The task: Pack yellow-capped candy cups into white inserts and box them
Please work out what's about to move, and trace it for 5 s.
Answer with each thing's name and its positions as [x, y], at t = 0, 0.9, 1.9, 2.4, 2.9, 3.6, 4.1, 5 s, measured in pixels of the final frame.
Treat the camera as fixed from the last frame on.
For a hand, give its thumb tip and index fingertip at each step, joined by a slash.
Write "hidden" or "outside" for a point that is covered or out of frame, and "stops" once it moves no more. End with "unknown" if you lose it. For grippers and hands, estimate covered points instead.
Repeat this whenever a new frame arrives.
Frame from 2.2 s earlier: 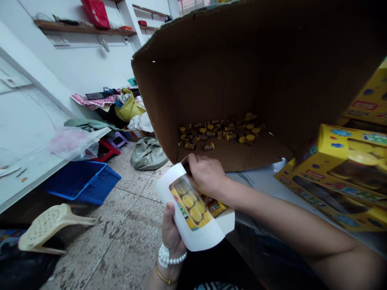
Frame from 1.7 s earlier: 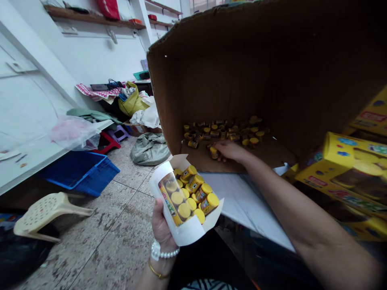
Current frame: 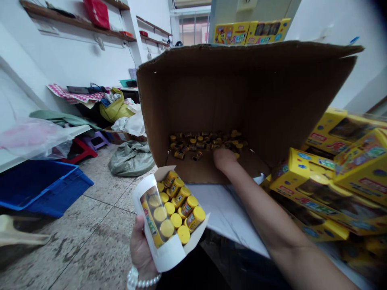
yellow windowed candy box with white interior: [169, 217] [135, 221] [145, 218] [146, 222] [149, 221] [156, 224] [159, 218] [163, 222]
yellow-capped candy cup: hidden [158, 215] [170, 226] [171, 228] [173, 230] [179, 232] [182, 228] [185, 233]
left hand: [143, 216]/[153, 204] [98, 238]/[111, 215] [106, 230]/[122, 202] [110, 234]/[118, 218] [117, 232]/[124, 224] [123, 230]/[132, 209] [126, 228]/[141, 205] [132, 227]/[148, 206]
right hand: [210, 161]/[213, 155] [166, 214]/[158, 208] [194, 166]/[188, 159] [176, 178]/[178, 170] [199, 165]/[194, 155] [178, 176]/[174, 170] [211, 149]/[213, 144] [202, 157]/[201, 155]

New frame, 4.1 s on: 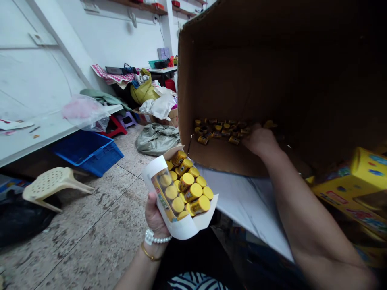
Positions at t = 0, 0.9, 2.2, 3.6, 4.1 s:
yellow windowed candy box with white interior: [180, 192] [184, 195] [175, 204] [170, 182] [163, 193]
yellow-capped candy cup: [201, 205] [204, 210] [190, 221] hidden hidden
left hand: [153, 193]/[165, 177] [157, 193]/[172, 179] [146, 195]/[164, 183] [141, 178]/[152, 161] [127, 192]/[146, 174]
right hand: [238, 136]/[242, 131] [227, 144]/[225, 142] [229, 143]/[226, 141] [206, 144]/[203, 139] [167, 177]/[164, 163]

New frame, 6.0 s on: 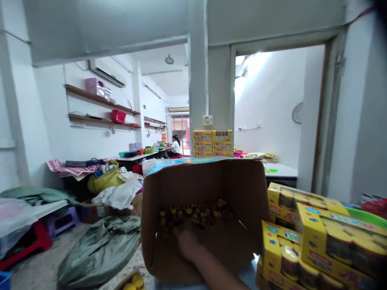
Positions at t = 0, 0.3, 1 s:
right hand: [173, 243]/[165, 238] [170, 247]/[164, 246] outside

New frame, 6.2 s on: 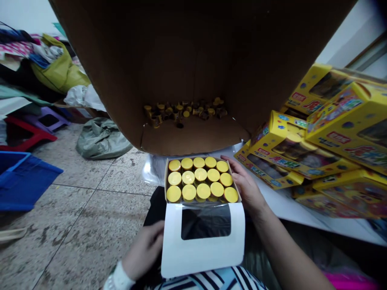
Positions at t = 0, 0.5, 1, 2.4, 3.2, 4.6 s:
yellow windowed candy box with white interior: [202, 185] [202, 187] [201, 187] [200, 178] [210, 169] [216, 168]
right hand: [230, 173]/[223, 157] [232, 168]/[220, 162] [224, 170]/[226, 158] [220, 182]/[223, 160] [224, 166]/[226, 141] [224, 169]/[225, 156]

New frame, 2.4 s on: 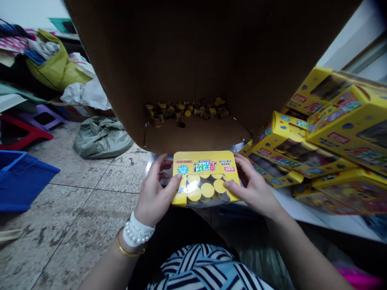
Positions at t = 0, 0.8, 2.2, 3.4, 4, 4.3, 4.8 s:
yellow windowed candy box with white interior: [205, 178] [214, 169] [220, 168] [215, 169] [215, 169] [214, 169] [213, 172]
left hand: [182, 174]/[171, 158] [205, 160]/[200, 143] [213, 172]/[208, 156] [208, 156]/[208, 150] [207, 156]/[207, 150] [203, 153]/[204, 150] [203, 148]/[199, 145]
right hand: [224, 182]/[227, 160] [228, 166]/[230, 142] [228, 169]/[229, 156] [225, 154]/[224, 149] [228, 155]/[230, 150] [226, 154]/[222, 150] [227, 149]/[222, 139]

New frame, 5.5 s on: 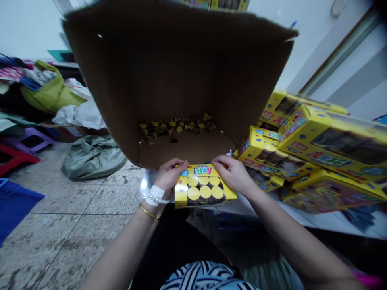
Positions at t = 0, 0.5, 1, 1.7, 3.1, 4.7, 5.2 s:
yellow windowed candy box with white interior: [204, 185] [201, 183] [209, 185] [205, 187] [220, 188] [244, 174] [244, 174]
left hand: [190, 162]/[187, 166] [205, 202]/[196, 172] [212, 211]/[198, 169] [190, 204]/[197, 169] [218, 179]/[218, 173] unknown
right hand: [214, 162]/[210, 166] [203, 196]/[207, 161] [226, 196]/[223, 151] [232, 187]/[230, 157] [226, 211]/[230, 168] [347, 269]/[350, 253] outside

